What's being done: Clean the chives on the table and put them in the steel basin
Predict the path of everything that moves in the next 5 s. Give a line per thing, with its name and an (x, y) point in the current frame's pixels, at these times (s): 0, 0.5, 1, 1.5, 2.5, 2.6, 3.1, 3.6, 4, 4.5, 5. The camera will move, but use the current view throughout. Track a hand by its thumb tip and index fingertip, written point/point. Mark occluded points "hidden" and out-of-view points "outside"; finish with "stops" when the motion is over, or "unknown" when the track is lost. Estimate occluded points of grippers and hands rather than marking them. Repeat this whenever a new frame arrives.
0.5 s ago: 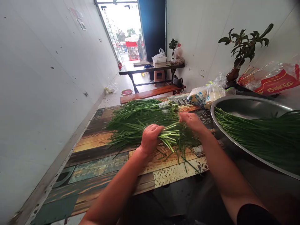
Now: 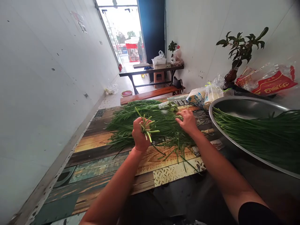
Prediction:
handful of green chives: (144, 128) (123, 124) (131, 119) (157, 129) (155, 128) (154, 127) stops
left hand: (148, 122)/(144, 119) (115, 111)/(115, 110) (129, 110)/(128, 103) (162, 125)/(167, 123) (157, 126)/(163, 125) (157, 125)/(162, 125) (156, 125)/(161, 125) (158, 125)/(162, 126) (157, 125)/(161, 126) stops
right hand: (175, 118)/(175, 116) (176, 117)/(174, 118) (176, 115)/(176, 116) (174, 121)/(169, 118) (173, 120)/(172, 119) (172, 120)/(172, 119) (176, 113)/(176, 119) (174, 116)/(174, 118) (182, 110)/(182, 114) (178, 113)/(180, 118) (180, 112)/(181, 121)

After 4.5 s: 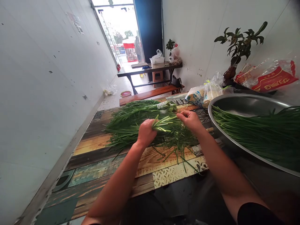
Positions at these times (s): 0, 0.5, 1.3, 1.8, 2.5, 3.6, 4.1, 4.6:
handful of green chives: (152, 128) (152, 127) (152, 127) (154, 130) (132, 123) (152, 126) (155, 129) (154, 128)
left hand: (156, 125)/(159, 126) (157, 124)/(159, 124) (156, 124)/(158, 124) (160, 127)/(163, 131) (131, 111)/(135, 111) (158, 123)/(162, 123) (162, 127)/(165, 130) (162, 124)/(164, 126)
right hand: (176, 113)/(179, 118) (179, 112)/(180, 120) (180, 113)/(181, 118) (168, 124)/(170, 129) (176, 119)/(176, 120) (173, 119)/(172, 117) (170, 117)/(170, 114) (171, 119)/(171, 120)

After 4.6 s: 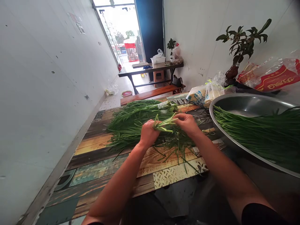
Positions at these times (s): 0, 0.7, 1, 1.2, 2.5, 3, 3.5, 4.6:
handful of green chives: (154, 128) (155, 129) (155, 130) (155, 129) (151, 129) (146, 125) (147, 125) (155, 128)
left hand: (163, 124)/(164, 126) (161, 126)/(166, 128) (161, 127)/(167, 129) (162, 126)/(167, 128) (159, 124)/(162, 124) (150, 120)/(151, 116) (152, 119)/(155, 116) (161, 126)/(163, 128)
right hand: (171, 119)/(172, 120) (172, 123)/(169, 122) (171, 125)/(168, 126) (171, 121)/(171, 123) (180, 111)/(186, 120) (180, 117)/(180, 118) (176, 114)/(176, 113) (172, 118)/(171, 124)

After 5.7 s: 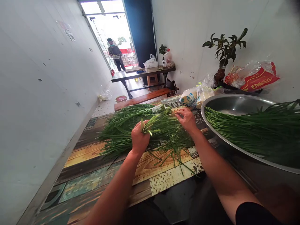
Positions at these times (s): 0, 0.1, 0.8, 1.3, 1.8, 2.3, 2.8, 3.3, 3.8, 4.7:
handful of green chives: (145, 129) (146, 129) (149, 132) (141, 128) (144, 128) (141, 129) (148, 130) (148, 130) (150, 133) (150, 133)
left hand: (149, 125)/(151, 123) (149, 125)/(152, 123) (155, 130)/(159, 129) (146, 124)/(148, 124) (147, 124)/(149, 123) (146, 123)/(149, 121) (154, 127)/(152, 115) (153, 127)/(155, 123) (156, 129)/(159, 127) (156, 130)/(160, 129)
right hand: (175, 114)/(174, 115) (173, 114)/(172, 115) (161, 127)/(159, 125) (174, 116)/(174, 117) (172, 121)/(170, 118) (166, 121)/(164, 121) (164, 122)/(162, 123) (167, 126)/(169, 122) (165, 121)/(164, 123) (167, 123)/(164, 124)

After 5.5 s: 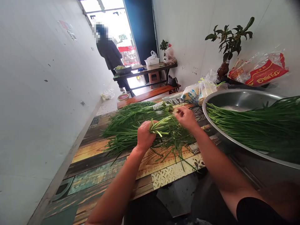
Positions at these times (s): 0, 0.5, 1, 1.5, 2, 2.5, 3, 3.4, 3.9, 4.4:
handful of green chives: (151, 129) (143, 128) (135, 125) (150, 128) (151, 129) (150, 129) (146, 126) (139, 125) (141, 125) (143, 126)
right hand: (176, 113)/(174, 116) (176, 117)/(176, 117) (171, 113)/(171, 112) (165, 121)/(164, 119) (171, 114)/(174, 118) (166, 120)/(164, 122) (175, 111)/(176, 115) (182, 114)/(178, 111) (180, 117)/(177, 115) (177, 116)/(172, 116)

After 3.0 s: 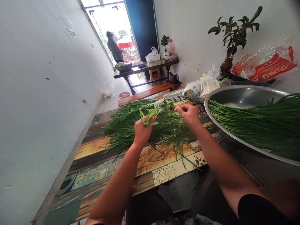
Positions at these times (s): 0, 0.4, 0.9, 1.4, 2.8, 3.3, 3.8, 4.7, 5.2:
handful of green chives: (146, 123) (139, 122) (141, 122) (143, 123) (149, 125) (151, 127) (146, 124) (150, 127) (151, 127)
left hand: (155, 118)/(155, 121) (146, 114)/(148, 115) (148, 115)/(148, 114) (151, 116)/(152, 115) (160, 122)/(159, 127) (162, 123)/(159, 130) (155, 119)/(156, 122) (156, 121)/(159, 120) (158, 124)/(160, 126)
right hand: (176, 108)/(177, 112) (183, 112)/(179, 109) (181, 114)/(178, 112) (177, 113)/(173, 113) (172, 109)/(179, 118) (162, 123)/(162, 123) (178, 110)/(177, 112) (168, 118)/(168, 116) (175, 106)/(176, 117)

